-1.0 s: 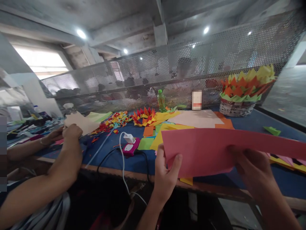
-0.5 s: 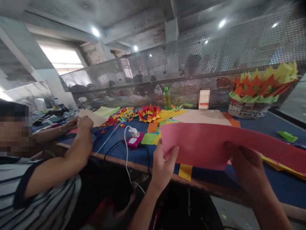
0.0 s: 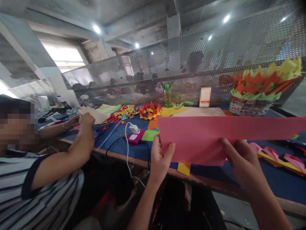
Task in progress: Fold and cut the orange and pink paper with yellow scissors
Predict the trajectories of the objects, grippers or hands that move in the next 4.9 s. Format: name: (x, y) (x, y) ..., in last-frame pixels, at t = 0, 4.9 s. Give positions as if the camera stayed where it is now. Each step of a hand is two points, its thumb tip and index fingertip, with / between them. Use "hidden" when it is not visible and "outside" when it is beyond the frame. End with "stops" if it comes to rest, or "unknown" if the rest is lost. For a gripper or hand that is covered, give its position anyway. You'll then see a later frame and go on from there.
large pink paper sheet: (197, 140) (174, 158)
left hand: (175, 143)/(168, 133) (159, 127)/(156, 124)

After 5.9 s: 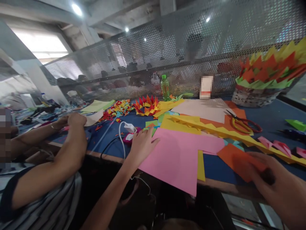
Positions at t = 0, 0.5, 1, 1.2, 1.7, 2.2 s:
large pink paper sheet: (175, 157) (169, 155) (173, 128) (180, 128) stops
small orange paper rectangle: (240, 162) (261, 169) stops
left hand: (158, 138)/(154, 129) (156, 132)/(153, 133) (148, 119)/(148, 116) (152, 119)/(153, 114) (154, 122)/(155, 118) (157, 128)/(157, 124)
right hand: (247, 164)/(246, 157) (243, 170)/(256, 152) (203, 136)/(211, 128) (211, 131)/(224, 123) (218, 122)/(226, 118) (210, 125)/(207, 122)

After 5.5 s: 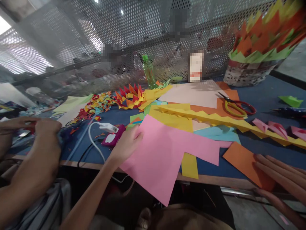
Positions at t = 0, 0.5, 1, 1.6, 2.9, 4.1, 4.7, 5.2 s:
large pink paper sheet: (158, 153) (158, 151) (162, 154) (162, 155) (153, 160) (149, 171) (159, 151) (163, 145)
small orange paper rectangle: hidden hidden (227, 152) (206, 148) (224, 149) (224, 149) (224, 149) (236, 152)
left hand: (144, 133)/(143, 134) (144, 132)/(144, 129) (147, 132)/(143, 135) (147, 132)/(145, 135) (141, 135)/(137, 134) (152, 144)/(150, 141) (146, 134)/(146, 128) (150, 129)/(151, 123)

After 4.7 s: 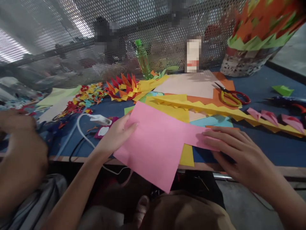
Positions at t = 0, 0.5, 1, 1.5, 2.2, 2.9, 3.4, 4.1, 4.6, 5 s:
large pink paper sheet: (155, 142) (160, 137) (175, 97) (183, 103) (181, 117) (158, 148) (155, 148) (158, 148) (158, 149) (147, 142)
small orange paper rectangle: (230, 130) (240, 133) (252, 138) (271, 144) (271, 144) (271, 144) (261, 139) (209, 125) (205, 121) (208, 113)
left hand: (141, 126)/(142, 120) (146, 120)/(146, 115) (145, 100)/(139, 91) (152, 112)/(140, 92) (151, 117)/(141, 100) (145, 128)/(142, 118) (144, 127)/(140, 116) (144, 127)/(141, 117) (144, 128)/(139, 116) (187, 147)/(201, 133)

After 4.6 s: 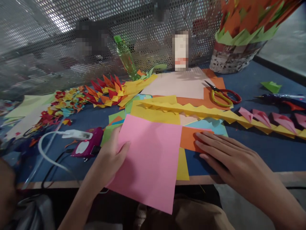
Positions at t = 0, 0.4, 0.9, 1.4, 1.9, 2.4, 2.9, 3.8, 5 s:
large pink paper sheet: (149, 160) (137, 153) (137, 153) (137, 153) (137, 153) (137, 153) (137, 153) (137, 153) (170, 175)
small orange paper rectangle: (194, 139) (197, 130) (201, 123) (199, 123) (199, 123) (199, 122) (201, 124) (209, 143) (260, 155)
left hand: (130, 139)/(125, 125) (178, 161)/(192, 143) (189, 159)/(195, 145) (187, 160)/(194, 145) (186, 160)/(194, 145) (186, 160)/(194, 146) (184, 155)/(194, 145) (188, 136)/(191, 130) (215, 144)/(207, 138)
right hand: (206, 156)/(195, 141) (206, 157)/(195, 143) (212, 158)/(202, 143) (210, 157)/(202, 144) (218, 163)/(208, 146) (224, 154)/(208, 142) (221, 153)/(207, 144) (218, 152)/(208, 153) (229, 134)/(231, 145)

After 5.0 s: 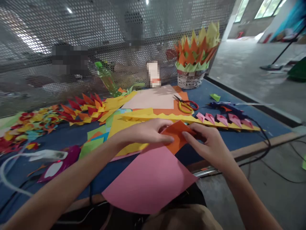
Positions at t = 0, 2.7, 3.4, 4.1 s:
large pink paper sheet: (151, 179) (146, 169) (148, 171) (147, 174)
small orange paper rectangle: (178, 135) (160, 125) (160, 123) (163, 124)
yellow-handled scissors: (183, 105) (197, 159) (197, 157) (195, 162)
left hand: (177, 141)/(174, 138) (156, 136)/(157, 133) (158, 134)/(163, 130) (161, 135)/(163, 134)
right hand: (184, 132)/(189, 140) (210, 169)/(189, 144) (213, 167)/(192, 149) (207, 172)/(191, 155)

